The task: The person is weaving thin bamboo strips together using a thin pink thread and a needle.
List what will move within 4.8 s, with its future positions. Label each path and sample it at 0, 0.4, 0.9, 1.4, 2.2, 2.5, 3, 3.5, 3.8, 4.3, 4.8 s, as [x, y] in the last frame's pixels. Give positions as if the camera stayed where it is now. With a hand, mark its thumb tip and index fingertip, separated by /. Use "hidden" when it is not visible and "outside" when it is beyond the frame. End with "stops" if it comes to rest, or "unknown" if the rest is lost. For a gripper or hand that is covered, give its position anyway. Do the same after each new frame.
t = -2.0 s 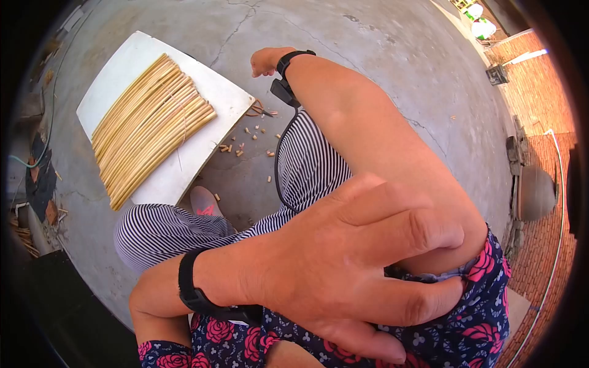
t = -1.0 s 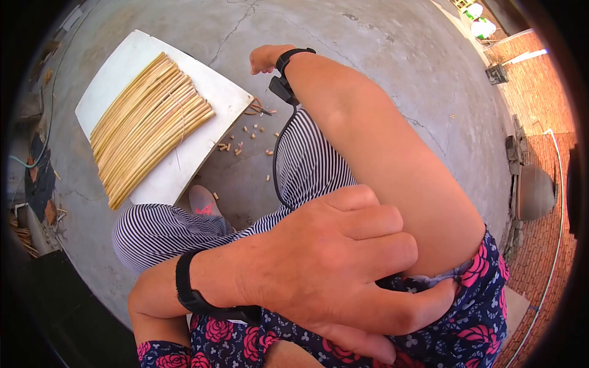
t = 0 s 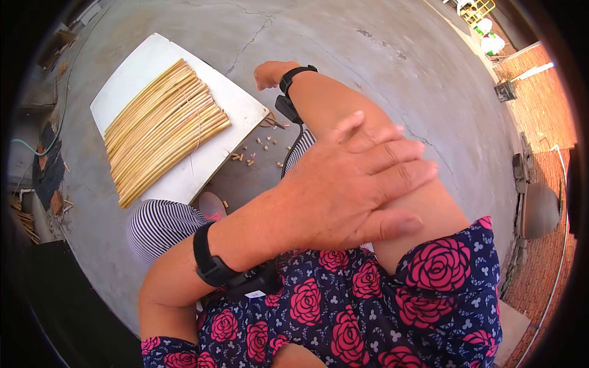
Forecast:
mat of thin bamboo strips: [164, 130] [164, 130] [164, 130] [164, 130] [164, 130] [164, 130] [167, 139] [160, 137] [144, 134] [149, 148] [157, 148]
needle with pink thread: [192, 163] [192, 163] [192, 163] [192, 163] [165, 69] [147, 67] [162, 79] [261, 33] [280, 29] outside [179, 15]
left hand: [411, 230]/[423, 170] [99, 86]/[109, 77] [146, 182]/[141, 174] [141, 163]/[142, 158] [125, 138]/[124, 132] [144, 122]/[138, 109] [142, 105]/[137, 99] [127, 103]/[123, 103] [115, 131]/[112, 121] [158, 201]/[153, 193] [177, 201]/[173, 195]
right hand: [263, 89]/[268, 86] [259, 66]/[262, 62] [236, 86]/[240, 82] [201, 128]/[194, 127] [154, 54]/[161, 60] [145, 29]/[155, 35] [159, 44]/[166, 49] [280, 6]/[279, 10] [295, 6]/[295, 9] outside outside

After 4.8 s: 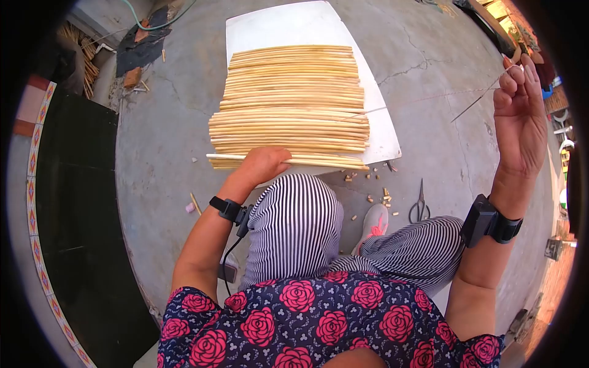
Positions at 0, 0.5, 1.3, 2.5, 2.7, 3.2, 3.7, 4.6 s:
mat of thin bamboo strips: [290, 107] [289, 103] [284, 95] [274, 92] [276, 94] [280, 97] [303, 76] [295, 76]
needle with pink thread: [470, 105] [441, 101] [376, 115] [336, 116] stops
left hand: [287, 166]/[286, 159] [290, 162]/[290, 152] [295, 128]/[300, 117] [287, 146]/[292, 126] [275, 160]/[283, 145] [262, 146]/[273, 134] [276, 68]/[267, 64] [293, 150]/[292, 111]
right hand: [532, 85]/[517, 54] [497, 77]/[480, 50] [397, 71]/[374, 65] [316, 74]/[315, 66] [323, 66]/[324, 46] [334, 68]/[349, 63] [340, 113]/[345, 133] [345, 114]/[329, 95]

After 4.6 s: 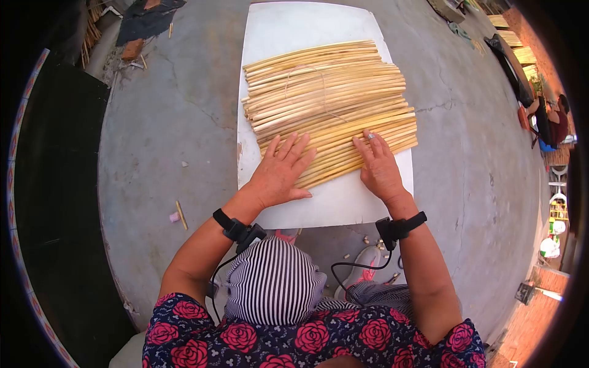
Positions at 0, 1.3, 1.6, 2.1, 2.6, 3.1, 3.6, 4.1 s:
mat of thin bamboo strips: [327, 109] [326, 149] [327, 148] [328, 147] [329, 148] [333, 146] [336, 147] [336, 142]
needle with pink thread: [346, 121] [346, 121] [346, 121] [346, 121] [346, 121] [338, 150] [328, 155] [315, 123]
left hand: [306, 194]/[315, 152] [275, 201]/[277, 178] [287, 215]/[299, 198] [292, 208]/[297, 188] [304, 190]/[306, 173] [316, 149]/[316, 146] [339, 112]/[336, 112] [326, 156]/[326, 152]
right hand: [368, 162]/[357, 139] [356, 195]/[359, 182] [348, 207]/[356, 183] [353, 206]/[357, 186] [352, 208]/[355, 189] stops

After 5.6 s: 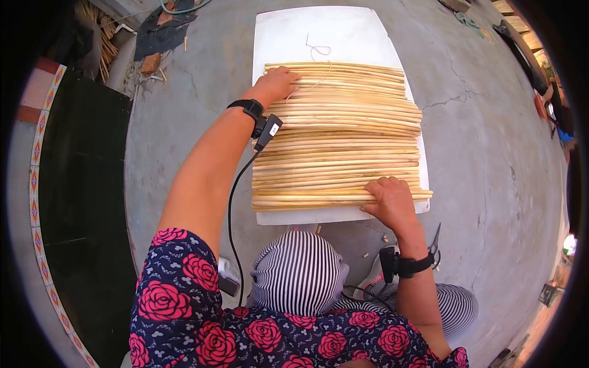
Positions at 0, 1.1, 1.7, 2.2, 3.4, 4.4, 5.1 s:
mat of thin bamboo strips: [337, 135] [337, 114] [336, 116] [335, 110] [334, 119] [331, 103] [330, 115]
right hand: [364, 210]/[369, 191] [372, 205]/[374, 187] [375, 178]/[378, 161] [369, 189]/[370, 166] [361, 195]/[357, 172] [349, 156]/[348, 111] [327, 157]/[336, 130]

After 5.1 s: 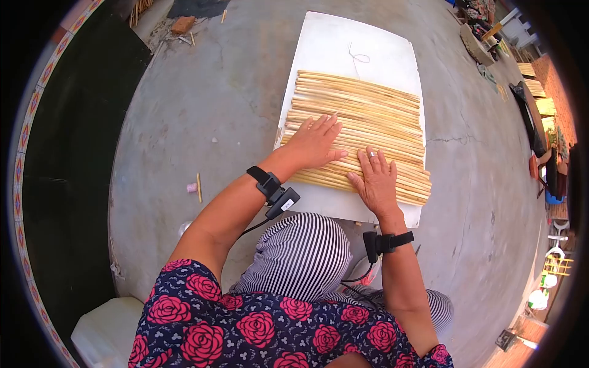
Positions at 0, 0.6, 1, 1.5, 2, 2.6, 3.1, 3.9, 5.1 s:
left hand: [345, 156]/[337, 122] [301, 139]/[299, 130] [207, 266]/[209, 266] [199, 250]/[189, 259] [202, 250]/[185, 255] [198, 258]/[184, 262] [213, 281]/[208, 282] [209, 277]/[202, 277] [203, 250]/[184, 255]
right hand: [349, 175]/[361, 152] [353, 166]/[364, 145] [359, 163]/[366, 144] [365, 162]/[365, 143] [364, 166]/[363, 146] [365, 167]/[366, 146] [368, 175]/[371, 151] [362, 171]/[366, 145] [356, 164]/[363, 144]

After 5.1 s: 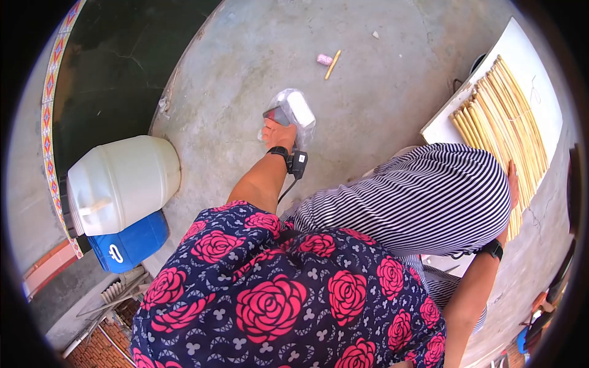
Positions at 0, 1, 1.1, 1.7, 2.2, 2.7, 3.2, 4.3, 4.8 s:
left hand: [292, 128]/[264, 121] [289, 147]/[279, 132] [294, 143]/[287, 128] [350, 162]/[353, 157] [397, 188]/[401, 170] [401, 151]/[401, 145] unknown
right hand: [501, 172]/[511, 162] [498, 169]/[514, 162] [502, 172]/[517, 163] [516, 244]/[522, 234] [515, 246]/[523, 234] [509, 257]/[519, 244] [516, 246]/[516, 239] [542, 301]/[543, 270] [536, 314]/[544, 276]

